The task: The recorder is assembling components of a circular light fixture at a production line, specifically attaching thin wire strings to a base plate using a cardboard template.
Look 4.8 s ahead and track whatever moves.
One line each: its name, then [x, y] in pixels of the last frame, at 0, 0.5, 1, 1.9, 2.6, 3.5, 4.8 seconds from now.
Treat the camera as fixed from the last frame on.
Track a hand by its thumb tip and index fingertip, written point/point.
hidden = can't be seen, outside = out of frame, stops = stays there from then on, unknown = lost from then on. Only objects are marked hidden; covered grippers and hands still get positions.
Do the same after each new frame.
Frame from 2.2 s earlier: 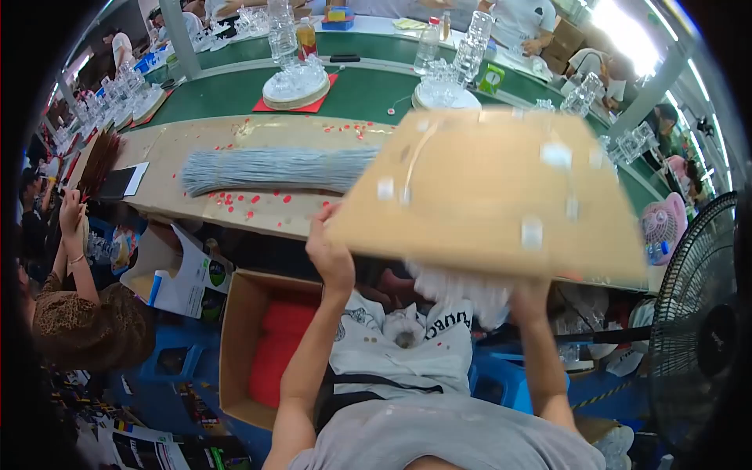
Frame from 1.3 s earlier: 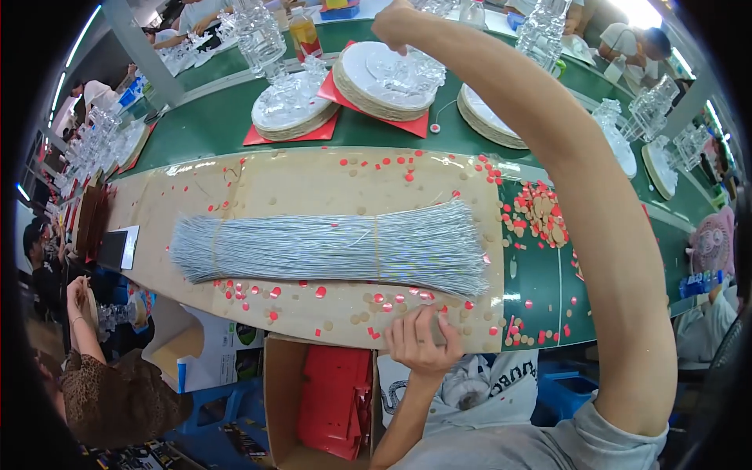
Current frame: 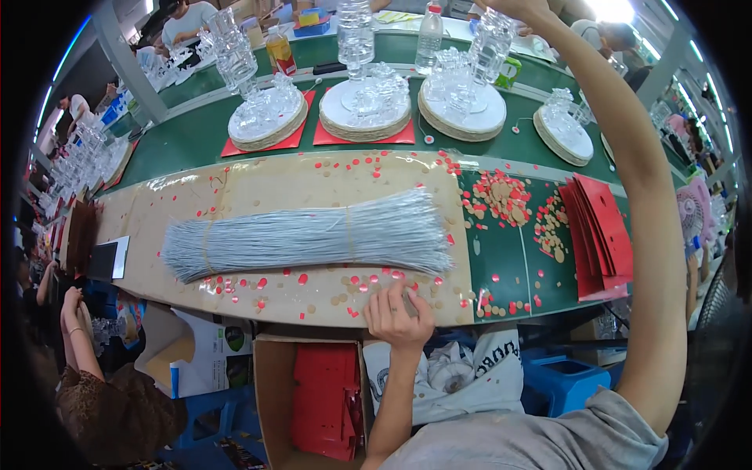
clear lamp with round white base: [462, 102] [418, 238] [331, 453] [477, 381] [476, 378] [467, 382] [408, 400]
red and brown punched cardboard sheet: [604, 229] [604, 229] [604, 229] [604, 229] [604, 229] [600, 220] [494, 384]
left hand: [406, 290]/[400, 280] [329, 309]/[428, 243] outside/[277, 446] [398, 429]/[396, 402] [432, 426]/[425, 434] [441, 444]/[415, 412] [408, 445]/[415, 406]

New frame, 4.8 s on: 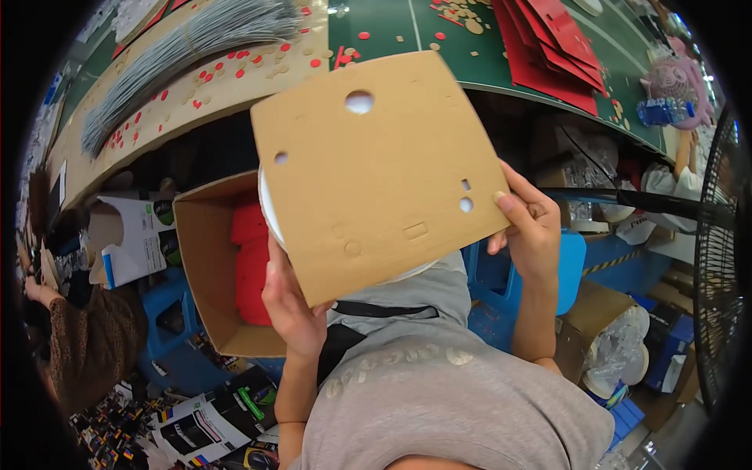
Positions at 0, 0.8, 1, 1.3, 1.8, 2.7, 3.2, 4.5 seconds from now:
red and brown punched cardboard sheet: [378, 176] [366, 190] [367, 190] [364, 193] [365, 210] [362, 211] [360, 207] [369, 201]
left hand: [260, 267]/[283, 217] [305, 264]/[292, 226] [308, 268]/[296, 225] [315, 265]/[267, 201] [318, 226]/[291, 169] [294, 175]/[284, 162] [354, 278]/[356, 217] [384, 294]/[403, 235]
right hand: [503, 195]/[493, 159] [484, 219]/[477, 166] [486, 212]/[470, 168] [474, 221]/[450, 181] [440, 201]/[408, 155] [446, 175]/[447, 156] [434, 178]/[434, 163] [541, 71]/[535, 68]

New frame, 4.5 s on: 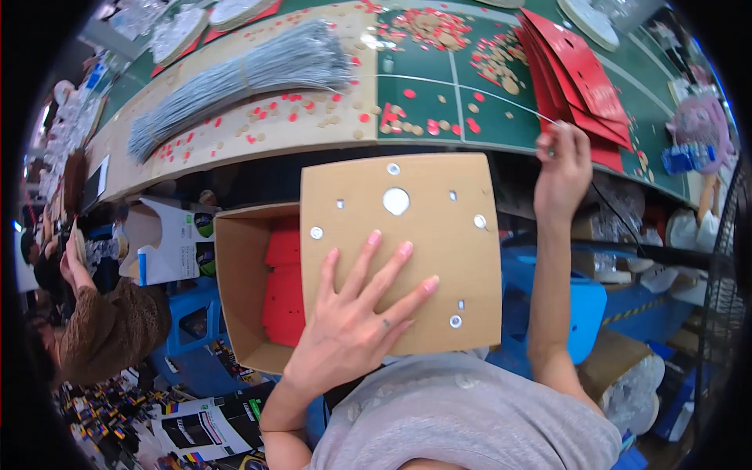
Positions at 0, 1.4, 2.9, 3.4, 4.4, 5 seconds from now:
thin silver wire tie: [461, 86] [555, 263] hidden hidden [461, 293] [474, 285]
left hand: [407, 333]/[429, 283] [408, 343]/[451, 294] [412, 352]/[454, 302] [410, 347]/[455, 297] [397, 342]/[445, 301] [412, 343]/[439, 299]
right hand: [565, 128]/[559, 125] [494, 423]/[485, 423] [501, 314]/[480, 284] [503, 317]/[482, 283] [497, 312]/[476, 285] [506, 307]/[491, 282]

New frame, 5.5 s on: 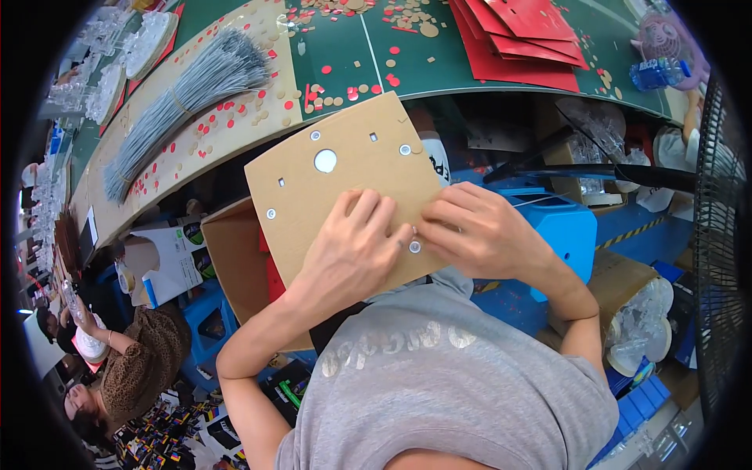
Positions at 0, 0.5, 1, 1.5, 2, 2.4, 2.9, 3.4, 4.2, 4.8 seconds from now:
red and brown punched cardboard sheet: [347, 197] [355, 198] [343, 211] [356, 205] [357, 199] [367, 205] [365, 206] [363, 206] [364, 202] [368, 196]
thin silver wire tie: [523, 201] [405, 230] [505, 193] [390, 251] [442, 207] [456, 214] [453, 215] [460, 214] [462, 203] [479, 202]
left hand: [392, 244]/[392, 227] [367, 251]/[351, 247] [386, 263]/[386, 252] [334, 276]/[323, 278] [322, 261]/[282, 209] [332, 266]/[292, 212] unknown
right hand: [442, 252]/[420, 226] [427, 271]/[418, 199] [414, 283]/[402, 214] [437, 276]/[417, 204] [364, 261]/[339, 259] [375, 265]/[353, 257] [374, 278]/[347, 272] [381, 274]/[353, 261] [382, 273]/[356, 259] [379, 258]/[359, 251]

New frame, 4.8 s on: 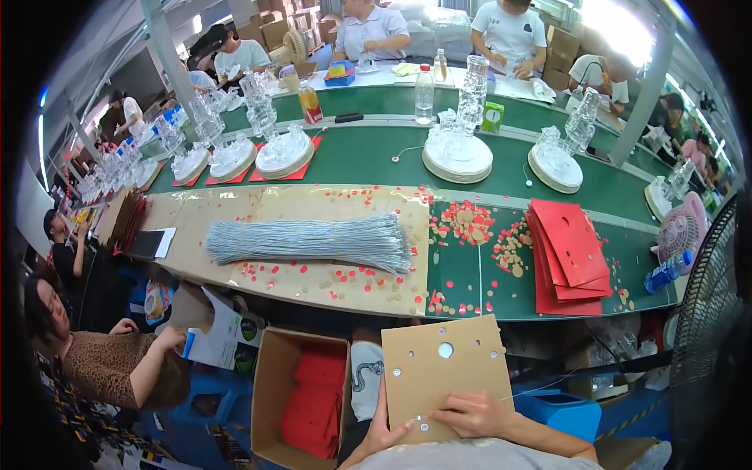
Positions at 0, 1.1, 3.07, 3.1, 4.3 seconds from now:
red and brown punched cardboard sheet: [447, 378] [443, 381] [438, 392] stops
left hand: [411, 422]/[384, 372] [403, 408]/[396, 406] [456, 413]/[462, 365] stops
right hand: [446, 420]/[435, 412] [431, 432]/[418, 414] [497, 362]/[478, 356] [498, 362]/[479, 355] [496, 371]/[481, 356]

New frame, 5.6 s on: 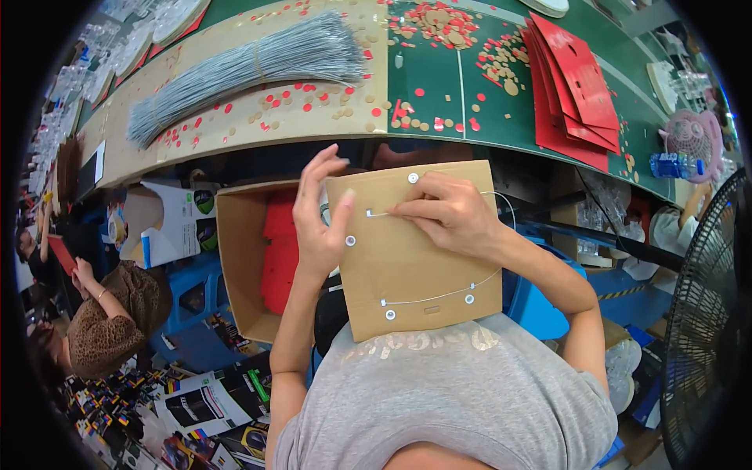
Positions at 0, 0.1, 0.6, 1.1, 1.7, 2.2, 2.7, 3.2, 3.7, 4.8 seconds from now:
left hand: [353, 201]/[351, 174] [361, 220]/[347, 162] [363, 221]/[350, 167] [367, 217]/[353, 164] [368, 217]/[354, 164] [365, 223]/[349, 163] [366, 223]/[354, 164] [370, 218]/[354, 163] [365, 219]/[351, 163] [375, 217]/[377, 199]
right hand: [413, 219]/[394, 208] [413, 220]/[387, 211] [423, 237]/[389, 209] [426, 237]/[389, 207] [424, 236]/[392, 204] [421, 228]/[391, 206] [422, 228]/[392, 206] [427, 226]/[397, 205] [421, 224]/[390, 203] [423, 219]/[393, 207]

